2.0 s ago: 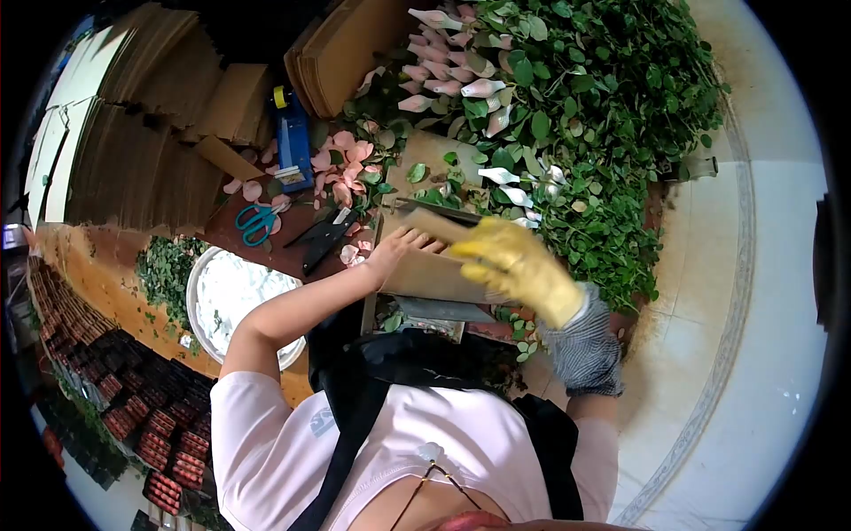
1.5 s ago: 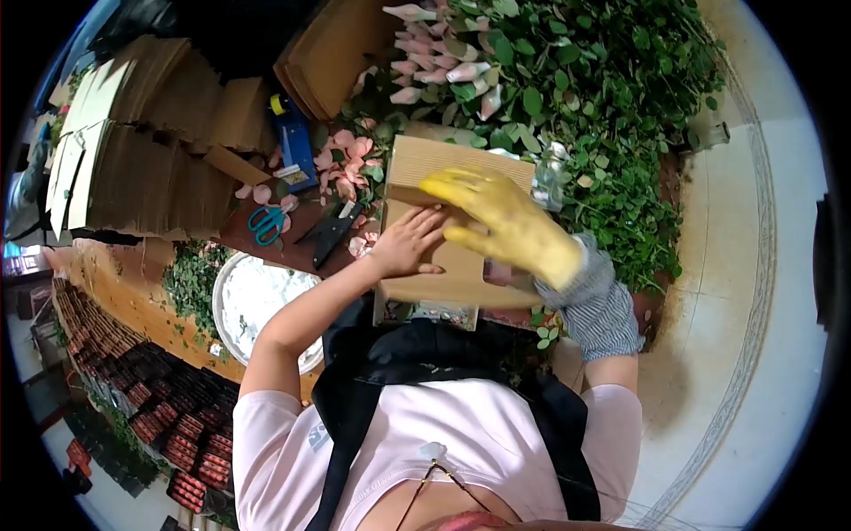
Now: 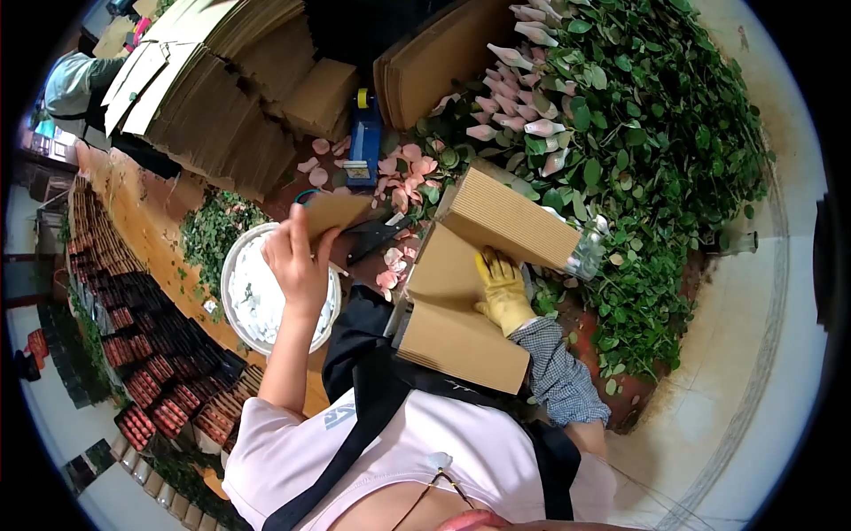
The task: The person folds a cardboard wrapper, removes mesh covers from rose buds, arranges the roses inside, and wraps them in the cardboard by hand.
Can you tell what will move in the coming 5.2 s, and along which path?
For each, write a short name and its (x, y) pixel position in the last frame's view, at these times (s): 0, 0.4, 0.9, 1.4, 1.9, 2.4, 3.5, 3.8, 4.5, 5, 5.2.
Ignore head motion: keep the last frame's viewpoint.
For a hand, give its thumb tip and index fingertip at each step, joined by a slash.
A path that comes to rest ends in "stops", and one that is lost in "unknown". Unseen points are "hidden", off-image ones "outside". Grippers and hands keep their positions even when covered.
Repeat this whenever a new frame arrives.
small cardboard insert: (335, 212) (380, 222) (415, 219) (450, 266) (442, 269) (456, 253) (446, 271) (450, 272) (447, 253) stops
pink rose stem: hidden hidden hidden hidden hidden hidden (616, 235) (600, 194) (452, 300) (451, 293) (446, 297)
pink rose stem: hidden hidden hidden hidden hidden hidden hidden hidden (609, 234) (593, 189) (436, 261)
left hand: (328, 230)/(299, 203) (365, 243)/(378, 242) (385, 239)/(386, 225) (445, 253)/(433, 253) (434, 260)/(419, 252) (449, 279)/(444, 271) (445, 283)/(440, 286) (454, 284)/(444, 280) (449, 307)/(451, 297) (448, 299)/(454, 288) (442, 300)/(447, 289)
right hand: (478, 304)/(481, 255) (485, 286)/(479, 253) (476, 308)/(483, 257) (476, 306)/(483, 254) (464, 276)/(461, 247) (487, 355)/(472, 311) (631, 251)/(646, 234) (675, 278)/(680, 273) (630, 307)/(634, 298) (640, 348)/(645, 340) (567, 332)/(565, 330)

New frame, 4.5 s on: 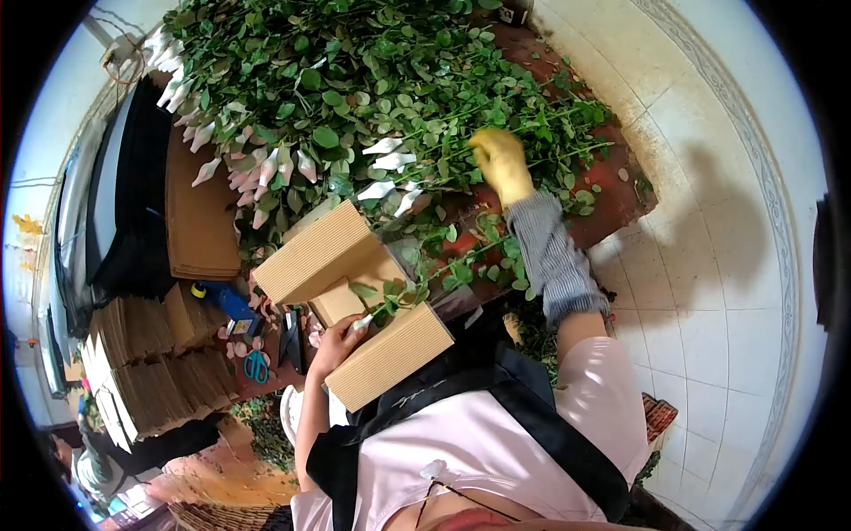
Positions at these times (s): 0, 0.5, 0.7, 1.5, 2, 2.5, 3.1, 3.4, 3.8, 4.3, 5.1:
pink rose stem: (383, 146) (283, 178) (310, 322) (356, 311) (353, 312) (349, 317) (344, 323) stops
pink rose stem: hidden hidden hidden hidden (359, 174) (330, 306) (358, 316) hidden hidden hidden hidden
left hand: (364, 330)/(363, 320) (358, 326)/(357, 313) (359, 330)/(357, 319) (363, 334)/(360, 320) (363, 332)/(359, 320) (361, 334)/(355, 321) (360, 325)/(350, 312) stops
right hand: (476, 150)/(469, 142) (497, 171)/(486, 162) (459, 234)/(453, 236) (474, 96)/(468, 79) (521, 92)/(520, 77) (427, 251)/(428, 249) (374, 88)/(370, 69) (366, 14)/outside (355, 24)/(366, 18) (349, 47)/(345, 8) (447, 123)/(438, 89)

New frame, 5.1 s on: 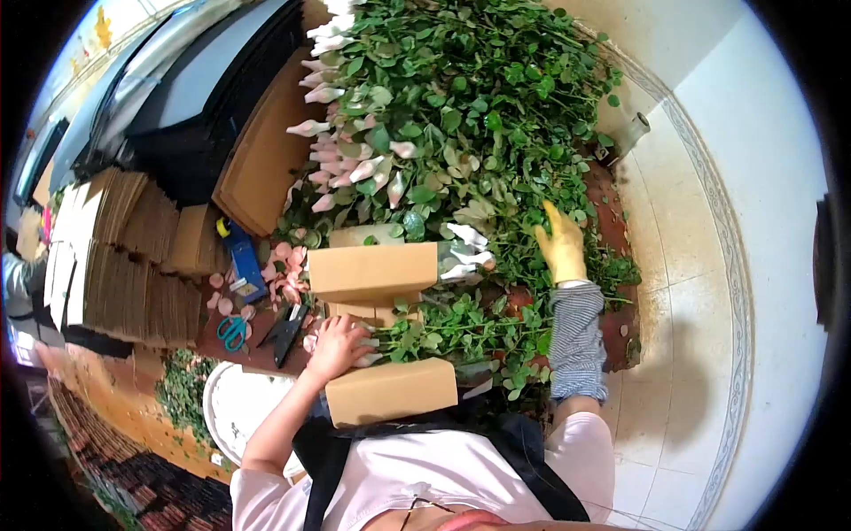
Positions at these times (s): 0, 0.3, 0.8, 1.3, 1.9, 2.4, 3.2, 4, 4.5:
pink rose stem: hidden (462, 233) (360, 308) stops
right hand: (535, 231)/(545, 201) (488, 206)/(495, 191) (474, 330)/(470, 324) (453, 344)/(448, 333) (532, 247)/(546, 239) (522, 265)/(534, 250) (515, 187)/(521, 167) (473, 113)/(475, 96) (560, 108)/(559, 103)

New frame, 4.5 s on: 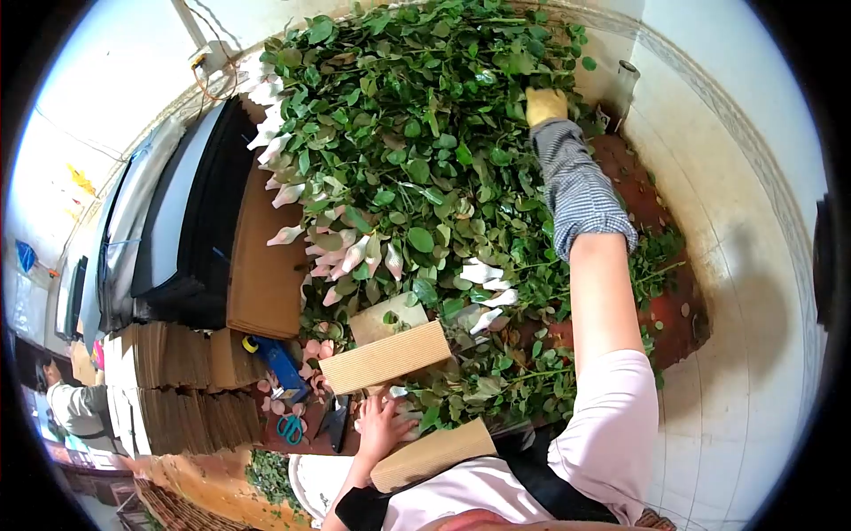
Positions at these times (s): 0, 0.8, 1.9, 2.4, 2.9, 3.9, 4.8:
pink rose stem: (412, 433) (412, 433) (412, 433) (412, 433) (412, 433) (412, 433) (394, 435)
pink rose stem: (398, 392) (396, 394) (396, 393) (396, 392) (396, 393) hidden (376, 398)
pink rose stem: hidden (278, 206) (410, 216) (419, 194) (406, 247) (384, 386) (379, 386)
left hand: (413, 421)/(400, 398) (414, 422)/(398, 400) (412, 420)/(398, 398) (412, 420)/(398, 397) (410, 419)/(399, 399) (413, 420)/(399, 400) (383, 432)/(379, 431)
right hand: (532, 101)/(530, 95) (663, 150)/(657, 134) (626, 280)/(630, 254) (540, 274)/(540, 257) (565, 297)/(555, 279) (483, 366)/(485, 366) (427, 423)/(431, 421)

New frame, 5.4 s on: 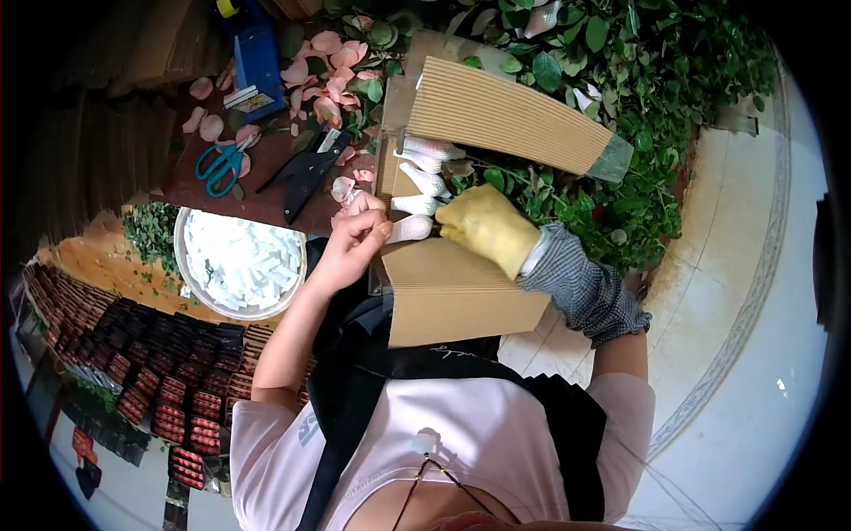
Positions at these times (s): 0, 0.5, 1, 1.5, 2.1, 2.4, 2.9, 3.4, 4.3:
white mesh bud covers: (407, 226) (416, 227) (410, 207) (353, 208) (371, 196) (416, 165) (407, 203) hidden hidden
left hand: (390, 230)/(382, 237) (395, 250)/(381, 261) (417, 218)/(385, 207) (347, 182)/(346, 192) (364, 168)/(347, 183) (426, 174)/(408, 168) (425, 168)/(406, 167) (210, 279)/(175, 285) (407, 236)/(394, 191)
right hand: (449, 230)/(454, 222) (452, 231)/(463, 226) (445, 213)/(458, 206) (450, 212)/(463, 206) (458, 186)/(470, 173) (453, 176)/(466, 177) (454, 167)/(460, 148) (458, 162)/(471, 162) (434, 218)/(446, 206)

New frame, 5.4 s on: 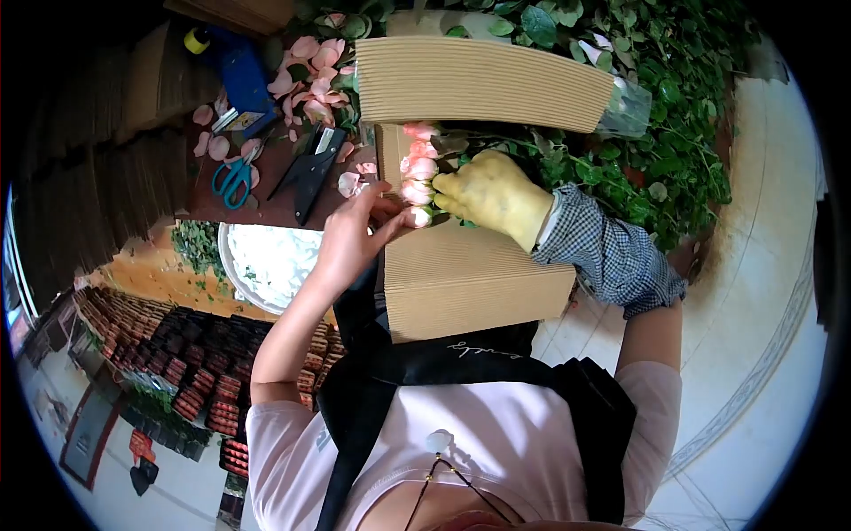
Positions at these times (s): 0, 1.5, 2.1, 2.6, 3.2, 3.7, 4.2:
corrugated cardboard wrapper: (476, 192) (476, 192) (476, 192) (476, 192) (476, 192) (476, 192) (456, 198)
pink rose stem: (419, 131) (419, 131) (419, 131) (406, 134) (402, 135) (387, 199) (387, 199)
left hand: (400, 220)/(387, 194) (417, 220)/(416, 192) (425, 216)/(416, 184) (374, 166)/(356, 149) (358, 187)/(337, 160) (281, 333)/(273, 295) (269, 455)/(283, 391)
right hand: (440, 198)/(452, 191) (443, 170)/(438, 144) (450, 162)/(433, 125) (446, 158)/(425, 117) (442, 160)/(432, 128) (456, 178)/(440, 133) (472, 309)/(437, 263)

